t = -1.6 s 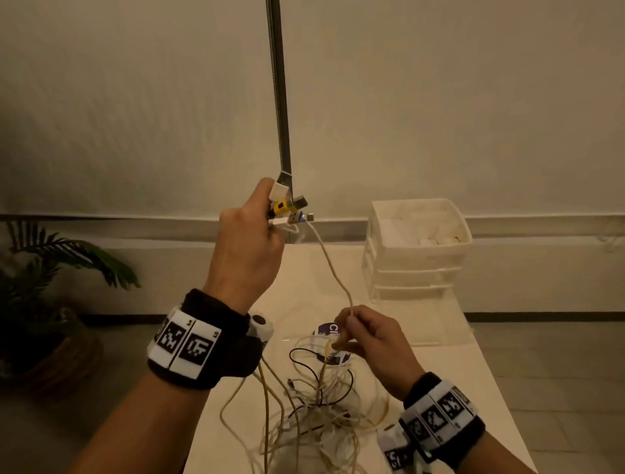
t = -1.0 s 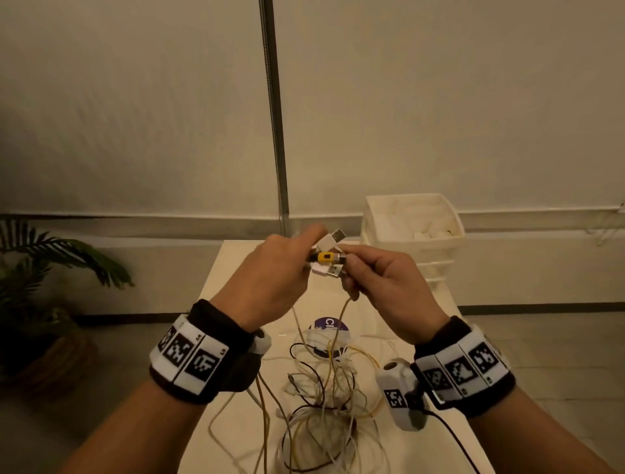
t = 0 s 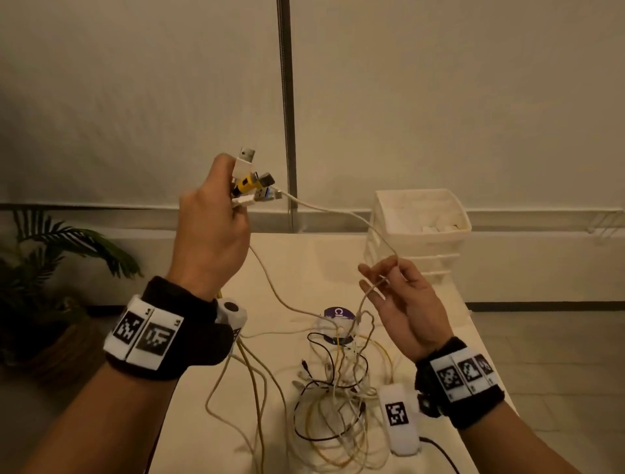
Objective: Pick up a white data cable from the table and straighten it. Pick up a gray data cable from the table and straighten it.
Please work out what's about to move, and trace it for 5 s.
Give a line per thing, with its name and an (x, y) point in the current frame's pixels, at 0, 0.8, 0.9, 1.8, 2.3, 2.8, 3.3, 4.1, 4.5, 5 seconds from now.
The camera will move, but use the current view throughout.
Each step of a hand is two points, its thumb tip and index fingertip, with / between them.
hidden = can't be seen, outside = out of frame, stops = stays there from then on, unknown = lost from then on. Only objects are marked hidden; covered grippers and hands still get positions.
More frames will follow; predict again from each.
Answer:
bundle of data cables: (246, 190) hidden hidden hidden (121, 320) (168, 304) (278, 222) (318, 215) (189, 166) (351, 271)
gray data cable: hidden hidden hidden hidden hidden (329, 348) (390, 295) (362, 270) (307, 275) (389, 311)

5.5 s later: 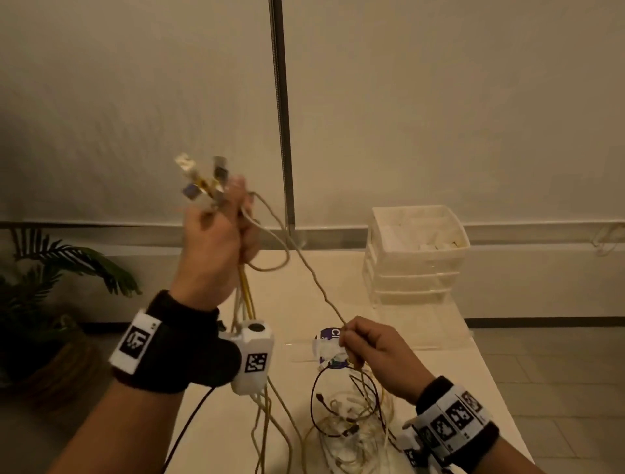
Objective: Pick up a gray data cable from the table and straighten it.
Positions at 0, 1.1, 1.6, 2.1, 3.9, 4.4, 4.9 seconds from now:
bundle of data cables: (208, 191) (235, 220) (322, 295) (233, 221) hidden hidden hidden
gray data cable: (311, 272) (305, 286) (352, 359) (303, 287) hidden hidden hidden
left hand: (241, 180)/(251, 209) (232, 222)/(247, 222) (317, 295)/(322, 304) (231, 222)/(245, 226) unknown
right hand: (349, 331)/(345, 347) (355, 338)/(347, 353) (345, 302)/(330, 316) (342, 333)/(333, 351) unknown

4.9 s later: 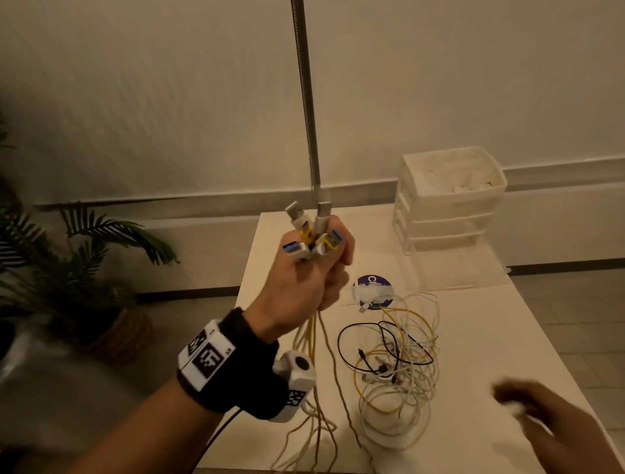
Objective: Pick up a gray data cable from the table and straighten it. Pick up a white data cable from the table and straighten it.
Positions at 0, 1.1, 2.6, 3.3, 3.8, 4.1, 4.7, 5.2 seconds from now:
bundle of data cables: hidden (271, 256) (328, 266) (209, 223) (380, 292) (372, 261) (372, 249) (342, 194)
white data cable: (395, 422) (380, 327) (356, 281) (336, 320) (395, 324) (391, 283) (414, 321) (371, 239)

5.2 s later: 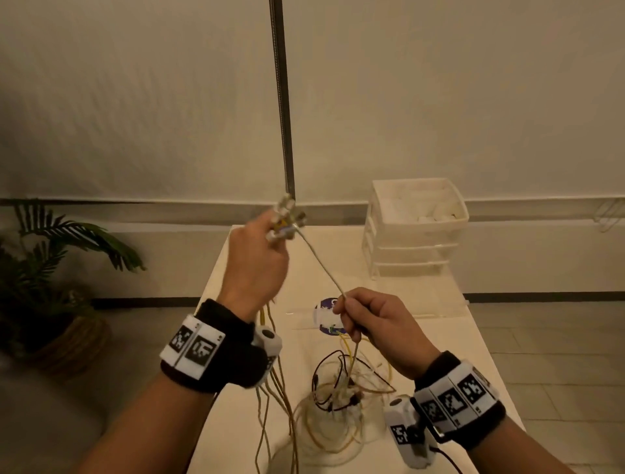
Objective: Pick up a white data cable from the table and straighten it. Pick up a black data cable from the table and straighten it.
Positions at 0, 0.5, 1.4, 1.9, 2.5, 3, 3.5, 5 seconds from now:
bundle of data cables: (283, 224) (328, 276) hidden hidden hidden (167, 319) (194, 339) (242, 308)
white data cable: (324, 267) (359, 349) hidden hidden hidden hidden hidden hidden
left hand: (276, 227)/(297, 229) (310, 281)/(344, 240) unknown

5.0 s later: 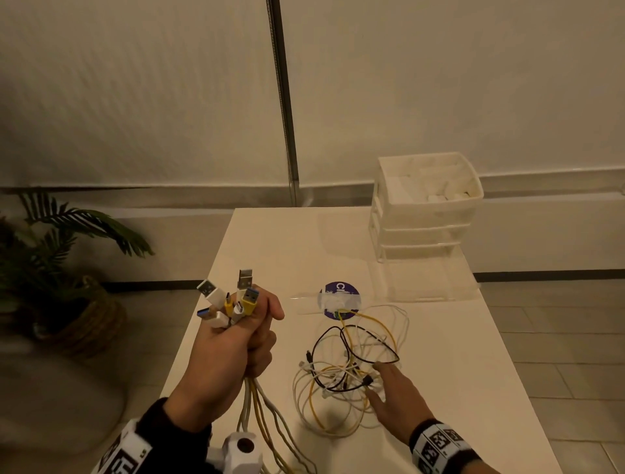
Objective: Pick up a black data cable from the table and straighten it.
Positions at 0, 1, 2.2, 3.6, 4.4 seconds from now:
bundle of data cables: (229, 304) (252, 267) (152, 190) (316, 262) (310, 250)
black data cable: (350, 358) (343, 329) (277, 318) (311, 330) (334, 321)
left hand: (261, 297)/(276, 321) (281, 259)/(310, 253) (191, 181)/(209, 200) (335, 265)/(331, 273) (310, 248)/(320, 258)
right hand: (367, 387)/(371, 363) (331, 282)/(318, 274) (347, 305)/(358, 325) (344, 268)/(331, 287) (336, 302)/(339, 319)

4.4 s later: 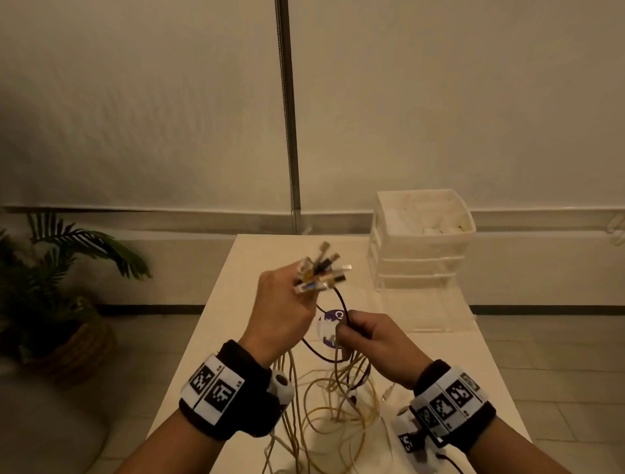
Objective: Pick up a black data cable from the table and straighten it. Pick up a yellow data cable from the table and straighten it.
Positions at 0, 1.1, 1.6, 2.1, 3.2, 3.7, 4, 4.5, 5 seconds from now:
bundle of data cables: (316, 277) (262, 247) (217, 264) hidden hidden hidden (145, 339) (153, 342) (171, 331)
black data cable: (337, 347) (317, 343) (295, 265) hidden hidden hidden outside outside (240, 472)
left hand: (317, 275)/(326, 284) (277, 248)/(289, 250) (234, 266)/(248, 261) unknown
right hand: (339, 328)/(342, 345) (349, 333)/(348, 295) (381, 272)/(365, 266) unknown

